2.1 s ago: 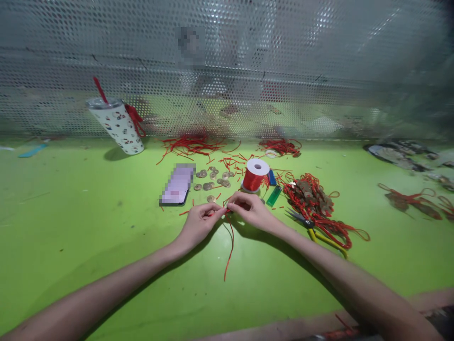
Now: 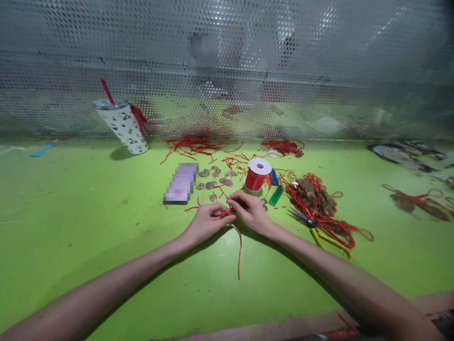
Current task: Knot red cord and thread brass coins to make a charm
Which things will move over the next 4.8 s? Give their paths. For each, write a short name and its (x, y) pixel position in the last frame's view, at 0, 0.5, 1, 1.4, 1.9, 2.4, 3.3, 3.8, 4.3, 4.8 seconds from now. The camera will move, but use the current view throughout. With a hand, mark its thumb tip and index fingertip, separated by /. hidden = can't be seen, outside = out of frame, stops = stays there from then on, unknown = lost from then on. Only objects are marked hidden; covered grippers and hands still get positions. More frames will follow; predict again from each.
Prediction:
knotted red cord charm: (231, 213) (229, 210) (231, 209) (229, 212) (230, 213) (230, 208) (230, 204) (237, 205) (231, 206) (234, 195)
left hand: (236, 215)/(232, 219) (230, 207)/(228, 215) (233, 211)/(230, 212) (231, 211)/(231, 212) (235, 217)/(233, 219) (232, 210)/(229, 216) (229, 207)/(229, 211) (237, 238)/(239, 240) (242, 209)/(234, 185) (235, 189)/(234, 203)
right hand: (229, 202)/(229, 206) (229, 203)/(229, 200) (230, 199)/(231, 205) (225, 207)/(226, 209) (229, 206)/(229, 210) (232, 198)/(231, 205) (228, 199)/(229, 203) (237, 190)/(242, 195) (231, 196)/(235, 197) (243, 181)/(249, 188)

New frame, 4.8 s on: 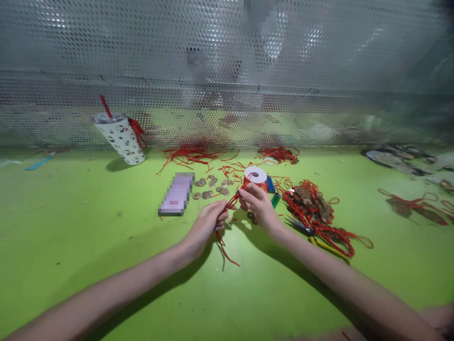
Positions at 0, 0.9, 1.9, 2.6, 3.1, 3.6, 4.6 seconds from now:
knotted red cord charm: (231, 205) (229, 223) (231, 227) (230, 227) (228, 226) stops
left hand: (231, 199)/(231, 213) (231, 269)/(236, 266) (229, 241)/(234, 229) (231, 254)/(236, 232) (223, 238)/(230, 228) (222, 234)/(223, 233) (224, 234)/(234, 227)
right hand: (239, 190)/(245, 197) (226, 211)/(227, 210) (225, 208)/(226, 197) (224, 211)/(224, 212) (234, 218)/(225, 210) (235, 232)/(231, 230) (238, 219)/(232, 215)

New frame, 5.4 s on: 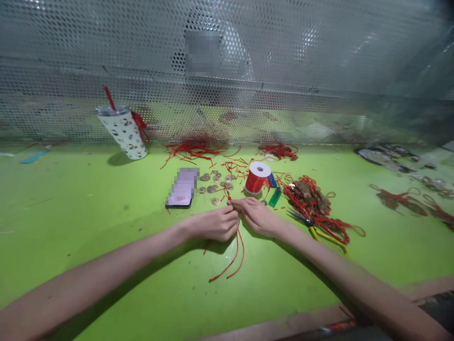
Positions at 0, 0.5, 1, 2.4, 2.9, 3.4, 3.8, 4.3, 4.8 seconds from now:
brass coin: hidden hidden hidden (255, 208) (261, 201) (238, 229) (238, 228) (238, 226) (238, 224)
right hand: (239, 213)/(230, 205) (238, 212)/(230, 205) (238, 210)/(228, 203) (256, 206)/(257, 207) (261, 199)/(257, 197) (241, 234)/(232, 231) (236, 233)/(233, 235) (235, 233)/(229, 232) (239, 227)/(237, 226)

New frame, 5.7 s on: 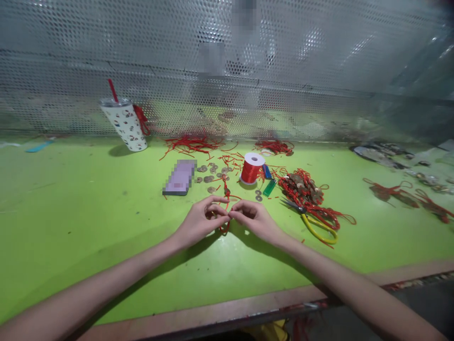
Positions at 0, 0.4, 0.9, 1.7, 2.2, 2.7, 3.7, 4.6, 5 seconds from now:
brass coin: (231, 213) (235, 209) (234, 213) (233, 217) (232, 216) (228, 217) (228, 210) (230, 199) (228, 199)
left hand: (232, 216)/(229, 204) (231, 219)/(228, 201) (231, 221)/(230, 201) (232, 221)/(230, 201) (233, 218)/(229, 202) (232, 221)/(232, 215) (227, 211)/(229, 208) (226, 202)/(230, 197) (225, 214)/(230, 211)
right hand: (230, 213)/(230, 217) (236, 206)/(234, 206) (236, 207)/(235, 211) (234, 210)/(234, 212) (234, 205)/(230, 214) (230, 216)/(230, 219) (237, 217)/(239, 219) (226, 257)/(226, 258) (232, 212)/(232, 218)

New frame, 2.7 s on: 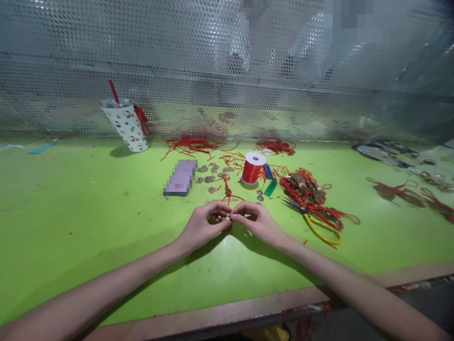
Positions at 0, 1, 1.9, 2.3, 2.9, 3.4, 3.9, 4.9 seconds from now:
brass coin: (229, 217) (229, 211) (231, 199) (229, 199) (227, 200) stops
left hand: (233, 221)/(233, 215) (228, 211)/(230, 208) (227, 202)/(231, 197) (226, 214)/(231, 211) (227, 215)/(230, 209) (226, 217)/(231, 209) (226, 218)/(234, 211) (226, 218)/(235, 210)
right hand: (231, 216)/(231, 219) (238, 217)/(240, 220) (227, 258)/(227, 259) (233, 213)/(233, 219) (233, 203)/(228, 204) (224, 188)/(227, 188) (225, 188)/(230, 191) (228, 194)/(231, 198)

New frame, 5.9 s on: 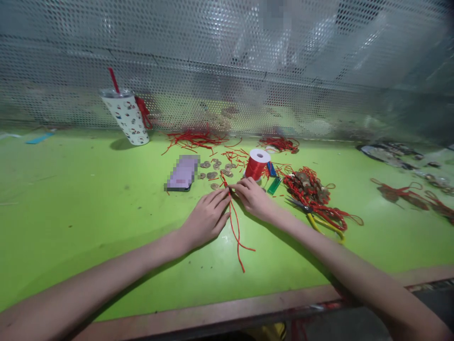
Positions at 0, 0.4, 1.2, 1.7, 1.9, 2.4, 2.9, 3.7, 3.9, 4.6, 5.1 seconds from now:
left hand: (230, 213)/(233, 197) (231, 214)/(232, 197) (231, 213)/(231, 194) (231, 213)/(233, 195) (231, 213)/(233, 195) (233, 216)/(234, 198) (231, 214)/(235, 197) (229, 223)/(230, 224) (232, 232)/(234, 232) (232, 228)/(233, 231) (233, 227)/(236, 230)
right hand: (236, 192)/(228, 189) (235, 192)/(227, 189) (224, 180)/(228, 187) (227, 180)/(229, 182) (231, 179)/(228, 178) (235, 197)/(228, 194) (237, 194)/(231, 193) (238, 220)/(238, 225) (237, 225)/(238, 231) (245, 210)/(248, 214) (254, 192)/(255, 195)

